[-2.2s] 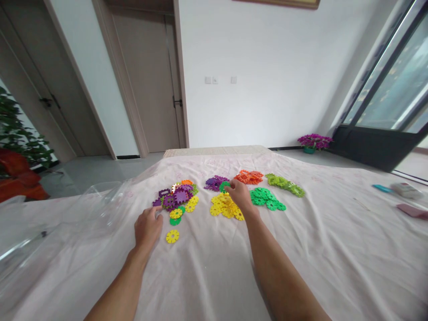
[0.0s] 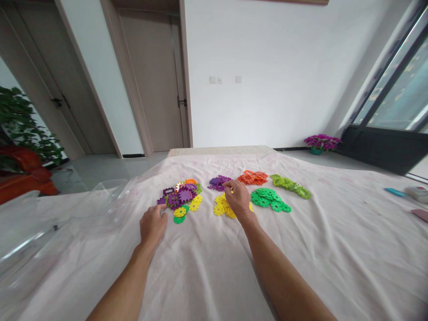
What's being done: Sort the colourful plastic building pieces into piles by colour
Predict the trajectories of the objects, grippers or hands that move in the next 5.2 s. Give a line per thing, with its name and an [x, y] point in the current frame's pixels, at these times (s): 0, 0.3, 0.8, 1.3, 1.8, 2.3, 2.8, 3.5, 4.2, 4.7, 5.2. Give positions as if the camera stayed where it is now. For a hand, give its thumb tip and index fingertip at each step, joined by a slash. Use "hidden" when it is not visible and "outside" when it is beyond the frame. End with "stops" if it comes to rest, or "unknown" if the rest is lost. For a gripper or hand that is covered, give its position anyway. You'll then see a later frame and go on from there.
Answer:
small bunch of yellow discs: [195, 203] [195, 203] [195, 208] [193, 212] [198, 208] [233, 190] hidden hidden hidden hidden hidden
yellow snowflake disc: hidden hidden hidden hidden hidden hidden hidden hidden [191, 220] [224, 195] hidden
green snowflake disc: [185, 209] [185, 209] [185, 209] [185, 209] [185, 209] [185, 209] [185, 209] [185, 209] [185, 209] [185, 209] [183, 217]
right hand: [229, 187]/[223, 186] [202, 206]/[199, 203] [196, 208]/[198, 211] [194, 215]/[195, 211] [199, 207]/[199, 208] [234, 186]/[230, 182] [190, 216]/[183, 208] [181, 227]/[177, 222] [191, 217]/[188, 217] [221, 192]/[218, 192] [187, 225]/[185, 220]

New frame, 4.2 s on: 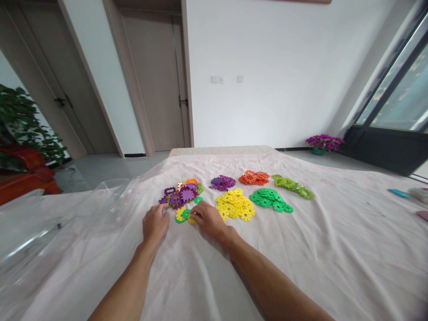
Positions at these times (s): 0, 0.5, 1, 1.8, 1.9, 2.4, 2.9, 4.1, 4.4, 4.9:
yellow snowflake disc: [193, 219] [225, 195] hidden hidden hidden hidden hidden hidden hidden hidden
yellow snowflake disc: [198, 209] [198, 209] [198, 209] [198, 209] [198, 209] [198, 209] [199, 209] [233, 191] hidden hidden
green snowflake disc: [187, 214] [187, 214] [185, 217] [223, 187] [235, 185] hidden hidden hidden hidden hidden
right hand: [192, 217]/[190, 216] [222, 192]/[220, 192] [188, 225]/[186, 219] [227, 186]/[222, 183] [241, 184]/[236, 181] [266, 186]/[262, 179] [199, 211]/[197, 206] [230, 188]/[226, 187] [193, 214]/[186, 210] [182, 227]/[183, 228]

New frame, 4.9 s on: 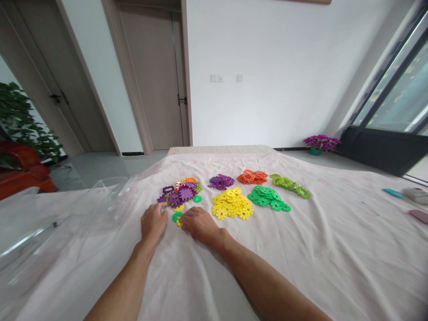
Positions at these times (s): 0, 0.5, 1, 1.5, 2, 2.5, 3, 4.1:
yellow snowflake disc: [180, 221] [211, 197] hidden hidden hidden hidden hidden hidden
green snowflake disc: [177, 217] [177, 217] [177, 217] [180, 217] [183, 218] [183, 221] [198, 203] hidden
green snowflake disc: [197, 199] [197, 199] [197, 199] [194, 208] [191, 211] [186, 215] [201, 200] hidden
left hand: [163, 211]/[166, 204] [163, 211]/[166, 204] [164, 211]/[166, 204] [171, 213]/[168, 205] [176, 214]/[168, 204] [176, 213]/[170, 204] [172, 212]/[169, 205] [172, 206]/[166, 193]
right hand: [181, 226]/[182, 226] [215, 194]/[210, 193] [195, 212]/[195, 199] [196, 209]/[193, 204] [193, 215]/[191, 203] [185, 219]/[184, 212] [199, 203]/[198, 202] [200, 211]/[193, 197]

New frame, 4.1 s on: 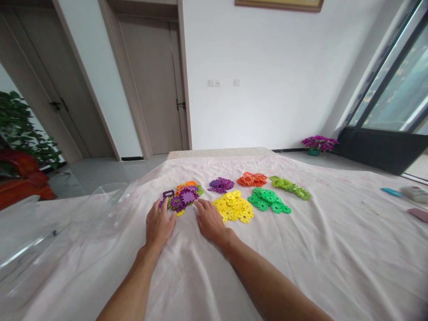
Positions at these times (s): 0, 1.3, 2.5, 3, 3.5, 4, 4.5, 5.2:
purple toothed plate: [188, 197] [217, 181] hidden hidden hidden hidden hidden hidden
purple toothed piece: hidden [192, 190] [205, 176] hidden hidden hidden hidden hidden
purple toothed piece: hidden [187, 195] [187, 195] [187, 195] [190, 196] [200, 187] hidden hidden
left hand: [172, 211]/[167, 198] [165, 208]/[168, 202] [166, 208]/[170, 203] [166, 208]/[170, 203] [166, 209]/[170, 203] [167, 209]/[170, 204] [167, 209]/[171, 204] [170, 210]/[174, 204]
right hand: [200, 215]/[193, 201] [224, 185]/[222, 178] [211, 188]/[205, 181] [199, 198]/[190, 191] [190, 201]/[189, 203] [202, 191]/[199, 190] [198, 194]/[194, 193] [187, 202]/[185, 203]

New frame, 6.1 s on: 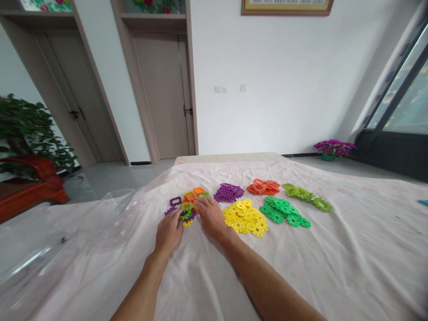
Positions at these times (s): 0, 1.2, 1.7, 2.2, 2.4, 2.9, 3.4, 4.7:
lime green toothed frame: [187, 208] [217, 190] [283, 187] hidden hidden hidden hidden hidden
lime green toothed frame: [187, 215] [187, 215] [187, 215] [187, 215] [187, 215] [187, 215] [193, 223] hidden
left hand: [179, 222]/[184, 210] [176, 221]/[183, 216] [176, 221]/[181, 216] [176, 220]/[180, 215] [175, 220]/[180, 215] [176, 223]/[183, 218] [180, 225]/[191, 220] [179, 224]/[185, 218]
right hand: [199, 211]/[192, 205] [223, 190]/[220, 186] [285, 190]/[283, 187] unknown

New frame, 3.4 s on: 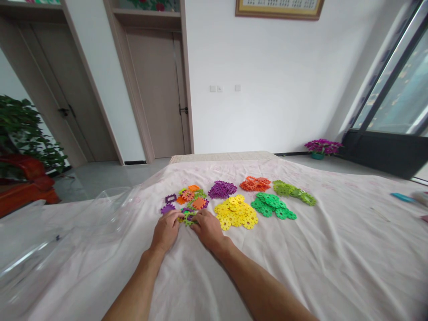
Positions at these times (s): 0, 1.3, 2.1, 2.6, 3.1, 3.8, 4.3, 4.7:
left hand: [175, 220]/[185, 216] [174, 219]/[179, 213] [173, 216]/[173, 209] stops

